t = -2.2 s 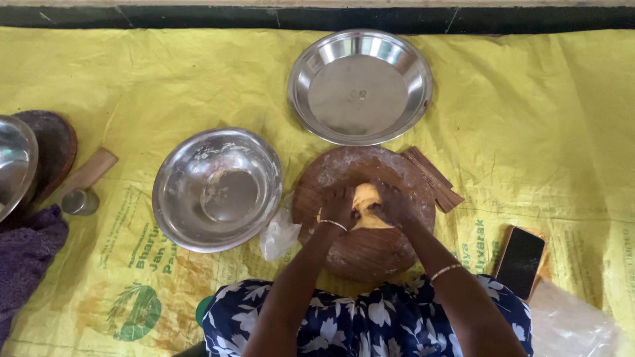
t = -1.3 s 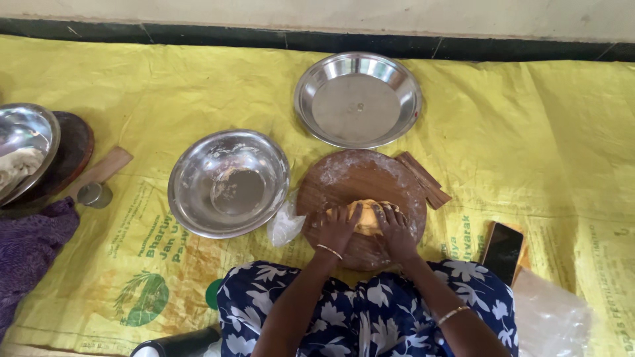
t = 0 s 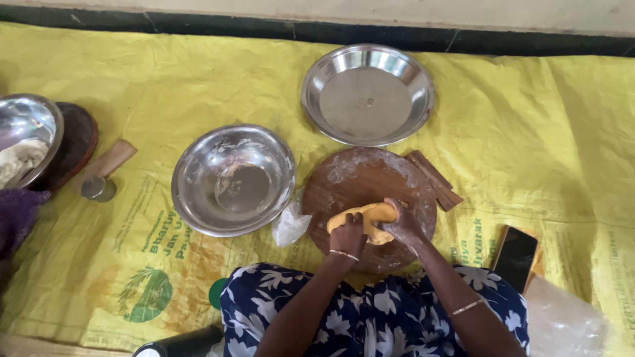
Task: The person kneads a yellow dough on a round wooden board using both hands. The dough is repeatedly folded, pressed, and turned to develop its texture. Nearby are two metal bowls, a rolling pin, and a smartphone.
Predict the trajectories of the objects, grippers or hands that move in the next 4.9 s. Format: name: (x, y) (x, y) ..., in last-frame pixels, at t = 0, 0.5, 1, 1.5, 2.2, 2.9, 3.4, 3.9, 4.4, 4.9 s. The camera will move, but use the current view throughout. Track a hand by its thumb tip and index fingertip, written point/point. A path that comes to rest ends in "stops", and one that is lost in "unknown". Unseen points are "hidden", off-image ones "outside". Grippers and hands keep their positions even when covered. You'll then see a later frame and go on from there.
yellow dough: (367, 219) (373, 216) (374, 207) (373, 210) (366, 207) (365, 206) (370, 205) (371, 206) (369, 205) (361, 202)
left hand: (364, 233)/(357, 214) (370, 232)/(351, 206) (373, 226)/(350, 212) (374, 227)/(350, 213) (368, 225)/(346, 211) stops
right hand: (373, 223)/(383, 198) (380, 205)/(379, 193) (382, 182)/(390, 168) (375, 221)/(383, 187) (375, 197)/(383, 170) (373, 196)/(376, 174) (374, 197)/(383, 168) (385, 207)/(389, 182) (380, 182)/(377, 160) (360, 212)/(362, 186)

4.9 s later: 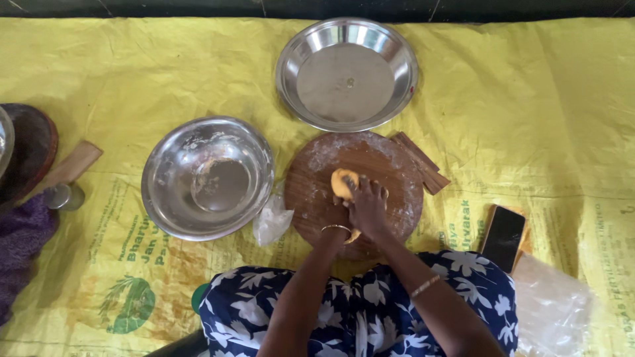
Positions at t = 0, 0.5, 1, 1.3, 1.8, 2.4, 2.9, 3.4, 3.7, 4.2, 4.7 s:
yellow dough: (347, 190) (355, 191) (359, 200) (351, 214) (351, 212) (351, 190) (349, 194) (355, 189) (351, 182) (349, 212) (346, 209)
left hand: (358, 212)/(343, 196) (359, 211)/(338, 201) (361, 216)/(345, 199) (328, 222)/(314, 206) (357, 218)/(348, 214) (355, 222)/(340, 197) (348, 219)/(339, 168) (344, 182)/(343, 158) (343, 173)/(338, 154) (342, 232)/(340, 209) (341, 211)/(339, 185)
right hand: (346, 203)/(346, 176) (355, 164)/(362, 149) (369, 218)/(353, 196) (373, 241)/(354, 224) (364, 213)/(368, 193) (363, 221)/(361, 195) (354, 214)/(345, 171) (355, 179)/(356, 155) (353, 169)/(361, 148) (364, 245)/(362, 210) (350, 212)/(352, 185)

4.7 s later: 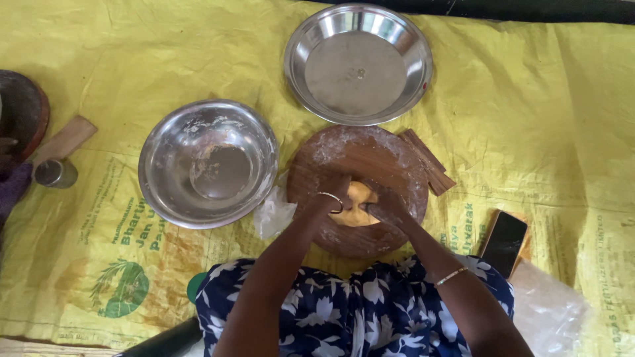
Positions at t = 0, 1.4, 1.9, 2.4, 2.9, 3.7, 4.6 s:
yellow dough: (355, 203) (362, 194) (360, 180) (359, 175) (357, 214) (356, 206) (362, 197)
left hand: (350, 204)/(350, 178) (347, 219)/(352, 173) (353, 184)/(355, 157) (351, 178)/(351, 150) (350, 223)/(349, 204) (354, 203)/(350, 182) (347, 223)/(346, 191)
right hand: (360, 207)/(364, 179) (369, 216)/(369, 174) (365, 186)/(363, 157) (365, 178)/(371, 150) (370, 227)/(366, 205) (360, 206)/(365, 180) (377, 218)/(382, 192)

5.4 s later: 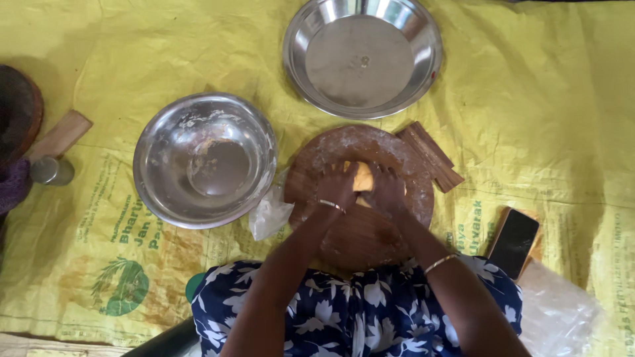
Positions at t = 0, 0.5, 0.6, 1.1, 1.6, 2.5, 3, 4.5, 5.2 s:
yellow dough: (362, 182) (361, 180) (360, 187) (362, 215) (360, 208) (361, 190) (360, 185) (356, 207) (360, 198)
left hand: (353, 190)/(355, 164) (355, 187)/(354, 159) (350, 208)/(350, 174) (367, 225)/(364, 184) (360, 199)/(356, 179) (343, 210)/(351, 178) (353, 195)/(354, 164) (354, 218)/(354, 186) (347, 192)/(357, 167)
right hand: (361, 194)/(370, 164) (365, 188)/(376, 159) (375, 194)/(375, 171) (367, 232)/(369, 188) (366, 202)/(376, 182) (372, 208)/(375, 176) (364, 195)/(365, 164) (360, 215)/(359, 183) (367, 193)/(370, 169)

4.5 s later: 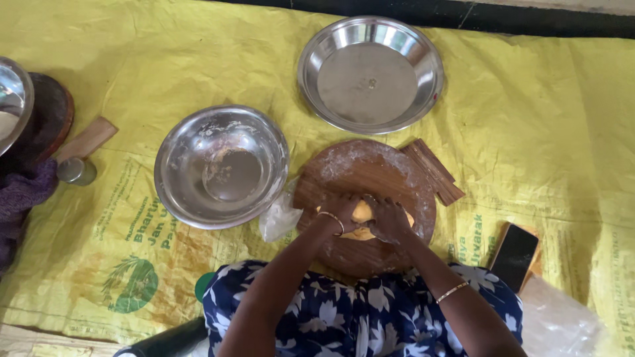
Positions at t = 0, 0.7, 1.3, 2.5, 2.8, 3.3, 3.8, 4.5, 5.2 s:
yellow dough: (362, 216) (366, 207) (366, 202) (368, 201) (371, 224) (369, 208) (366, 197) stops
left hand: (360, 227)/(360, 197) (354, 201)/(363, 177) (360, 226)/(362, 183) (352, 227)/(358, 193) (355, 235)/(349, 195) (360, 210)/(360, 189) (354, 190)/(353, 179) (349, 225)/(350, 192) (359, 207)/(361, 183)
right hand: (366, 224)/(365, 193) (373, 203)/(376, 181) (368, 226)/(368, 181) (377, 218)/(376, 194) (388, 227)/(402, 199) (371, 208)/(376, 184) (373, 183)/(381, 172) (384, 228)/(383, 210) (373, 209)/(371, 181)

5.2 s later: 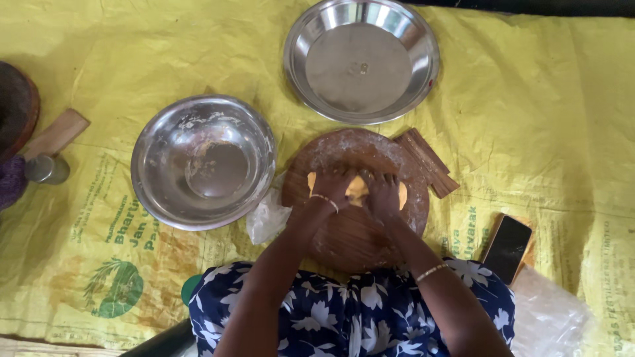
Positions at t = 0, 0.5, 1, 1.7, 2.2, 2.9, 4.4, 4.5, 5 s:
yellow dough: (357, 189) (357, 173) (359, 202) (359, 198) (362, 183) (355, 180) (359, 204) (356, 201) (355, 192)
left hand: (350, 197)/(353, 171) (348, 169)/(350, 149) (350, 227)/(352, 192) (350, 193)/(354, 178) (347, 188)/(354, 166) (345, 193)/(353, 158) (338, 210)/(346, 178) (340, 213)/(348, 181) (339, 192)/(345, 173)
right hand: (364, 199)/(362, 170) (368, 167)/(370, 141) (373, 229)/(363, 206) (372, 197)/(364, 175) (377, 182)/(377, 162) (353, 201)/(358, 162) (369, 221)/(367, 184) (359, 218)/(356, 182) (365, 187)/(371, 180)

